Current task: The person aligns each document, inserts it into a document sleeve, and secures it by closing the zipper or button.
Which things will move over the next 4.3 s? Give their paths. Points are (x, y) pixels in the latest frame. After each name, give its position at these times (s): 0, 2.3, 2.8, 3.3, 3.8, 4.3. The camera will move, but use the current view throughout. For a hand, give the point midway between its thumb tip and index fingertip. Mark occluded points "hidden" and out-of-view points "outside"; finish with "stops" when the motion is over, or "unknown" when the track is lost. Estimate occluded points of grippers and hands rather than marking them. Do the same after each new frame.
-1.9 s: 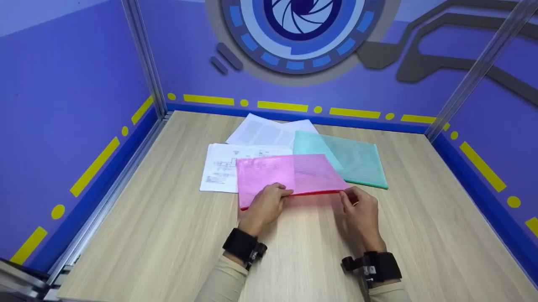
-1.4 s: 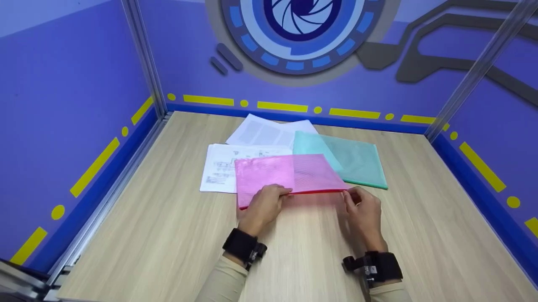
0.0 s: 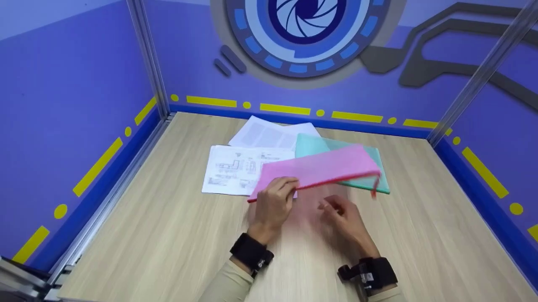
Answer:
pink zippered document sleeve: (317, 170) (339, 175) (357, 184) (356, 188) (361, 196) (362, 196)
left hand: (301, 188) (316, 188) unknown
right hand: (325, 205) (324, 173) (340, 175) (349, 172) (339, 185) (341, 186)

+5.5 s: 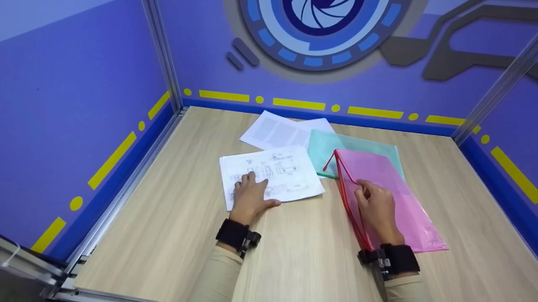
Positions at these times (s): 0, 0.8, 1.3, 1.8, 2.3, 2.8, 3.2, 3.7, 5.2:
stack of technical drawings: (270, 176) (269, 172) (267, 172) (266, 171) (262, 170) (283, 138) (268, 134) (296, 200) (301, 195)
left hand: (277, 195) (277, 180) (277, 185) (286, 194) (273, 173) (268, 164) (257, 160) (272, 186) (280, 185)

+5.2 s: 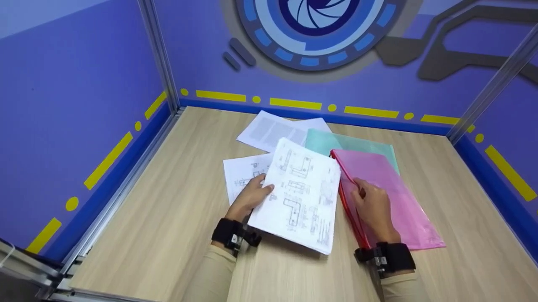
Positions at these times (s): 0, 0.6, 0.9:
pink zippered document sleeve: (383, 199) (378, 201) (365, 193)
right hand: (356, 187) (347, 193) (334, 183)

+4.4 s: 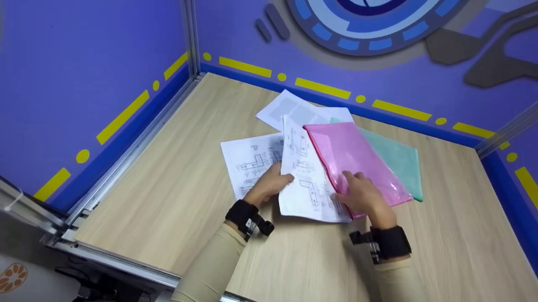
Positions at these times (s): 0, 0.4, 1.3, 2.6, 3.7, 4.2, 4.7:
pink zippered document sleeve: (354, 164) (355, 167) (354, 171) (343, 169) (337, 167) (333, 167) (322, 170)
right hand: (339, 186) (350, 201) (346, 202) (337, 204) (336, 201) (333, 201) (324, 203)

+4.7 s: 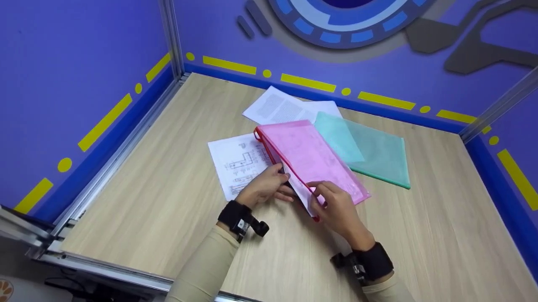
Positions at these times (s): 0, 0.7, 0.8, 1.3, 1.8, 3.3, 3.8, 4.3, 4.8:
pink zippered document sleeve: (310, 164) (312, 165) (312, 165) (313, 164) (334, 159) (368, 165) stops
stack of technical drawings: (308, 164) (310, 165) (310, 165) (312, 164) (330, 161) (364, 167) stops
technical drawing sheets with red stamp: (253, 162) (253, 162) (253, 162) (253, 162) (253, 162) (278, 161) (279, 158) (299, 140) (296, 139)
left hand: (295, 175) (300, 176) (301, 176) (302, 174) (295, 170) (282, 180) (279, 168) (270, 153) (276, 152)
right hand: (314, 197) (312, 197) (312, 197) (321, 190) (346, 184) (366, 186) stops

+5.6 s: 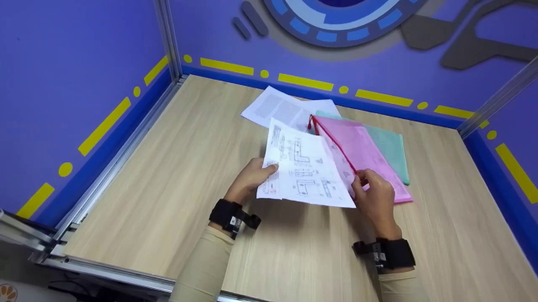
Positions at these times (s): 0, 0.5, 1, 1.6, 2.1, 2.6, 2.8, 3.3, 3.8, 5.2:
pink zippered document sleeve: (360, 158) (349, 156) (348, 157) (343, 160) (338, 162) (337, 160) (337, 160) (334, 160) (324, 162) (311, 168)
left hand: (283, 168) (275, 161) (274, 161) (282, 164) (284, 166) (284, 172) (282, 180) (287, 177) (289, 179) (295, 181)
right hand: (359, 180) (349, 182) (347, 182) (341, 185) (333, 189) (335, 187) (336, 187) (332, 189) (324, 192) (315, 200)

